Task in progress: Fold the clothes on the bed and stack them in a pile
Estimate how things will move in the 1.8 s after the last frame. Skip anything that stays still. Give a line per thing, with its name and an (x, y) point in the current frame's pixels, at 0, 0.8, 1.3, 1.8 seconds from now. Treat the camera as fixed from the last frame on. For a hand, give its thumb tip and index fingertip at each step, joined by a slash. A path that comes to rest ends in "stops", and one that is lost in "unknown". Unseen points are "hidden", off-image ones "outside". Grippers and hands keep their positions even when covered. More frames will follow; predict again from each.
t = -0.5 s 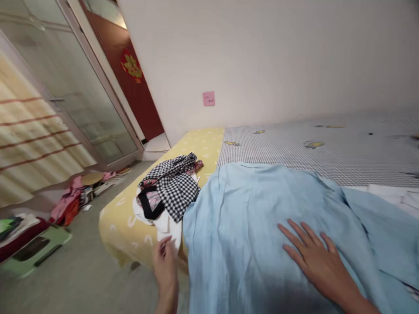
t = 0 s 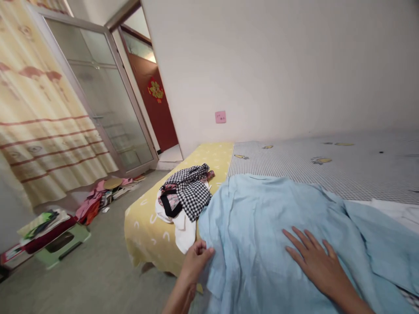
light blue collared shirt: (282, 244) (281, 248) (279, 260) (271, 241)
left hand: (216, 248)/(205, 250) (179, 250)/(185, 254) (183, 275)/(181, 276) (165, 260)/(163, 258)
right hand: (288, 249)/(284, 232) (289, 248)/(286, 232) (290, 246)/(286, 231) (291, 224)/(285, 226)

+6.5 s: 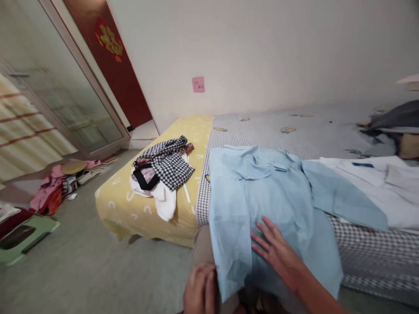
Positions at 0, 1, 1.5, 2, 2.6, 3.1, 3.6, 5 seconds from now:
light blue collared shirt: (268, 214) (265, 224) (263, 205) (261, 190) (258, 190) (255, 191) (258, 190) (265, 194)
right hand: (262, 226)/(261, 219) (219, 262)/(215, 249) unknown

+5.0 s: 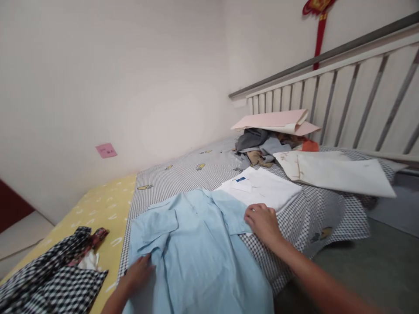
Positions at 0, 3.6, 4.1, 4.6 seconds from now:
light blue collared shirt: (200, 253) (172, 263) (177, 276) (177, 276)
left hand: (151, 262)/(151, 263) (126, 200)/(131, 205) (132, 236)/(151, 226) (149, 299)/(158, 289)

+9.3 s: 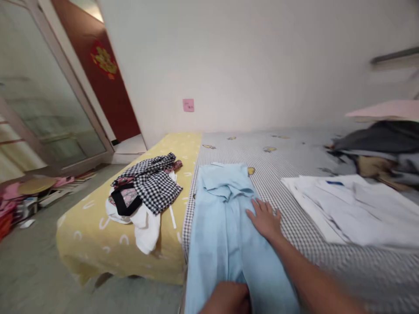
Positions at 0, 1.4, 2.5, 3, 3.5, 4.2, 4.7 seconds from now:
light blue collared shirt: (229, 231) (231, 214) (227, 212) (233, 213) (228, 211) (245, 264) (238, 229)
left hand: (252, 281)/(249, 280) (207, 210)/(204, 211) (215, 212)/(217, 202) (180, 224)/(186, 210) (185, 240)/(202, 226) outside/(196, 308) (199, 202)/(200, 210)
right hand: (247, 209)/(251, 201) (258, 210)/(252, 208) (237, 212)/(232, 202) (288, 226)/(285, 206) (280, 247)/(264, 231) (347, 313)/(330, 303) (275, 201)/(266, 202)

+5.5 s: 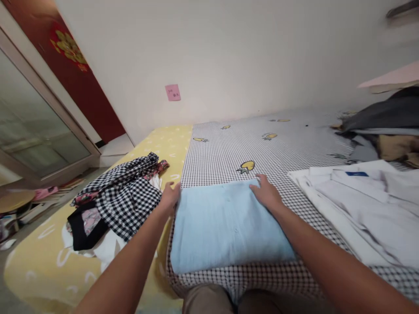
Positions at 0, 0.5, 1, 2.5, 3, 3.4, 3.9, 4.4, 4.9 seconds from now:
light blue collared shirt: (226, 225) (223, 228) (223, 228) (238, 227) (213, 197) (248, 268) (252, 282) outside outside
left hand: (179, 184)/(176, 184) (217, 195)/(217, 180) (210, 212)/(208, 198) (191, 313)/(192, 299) (196, 236)/(212, 232) (195, 268)/(199, 260) (205, 286)/(200, 268) (185, 312)/(176, 284) (170, 309)/(183, 293)
right hand: (253, 184)/(257, 176) (226, 194)/(222, 178) (228, 210)/(227, 196) (209, 225)/(201, 219) (242, 167)/(228, 166) (293, 298)/(280, 268) (311, 304)/(303, 270) (346, 299)/(334, 278) (198, 253)/(191, 246)

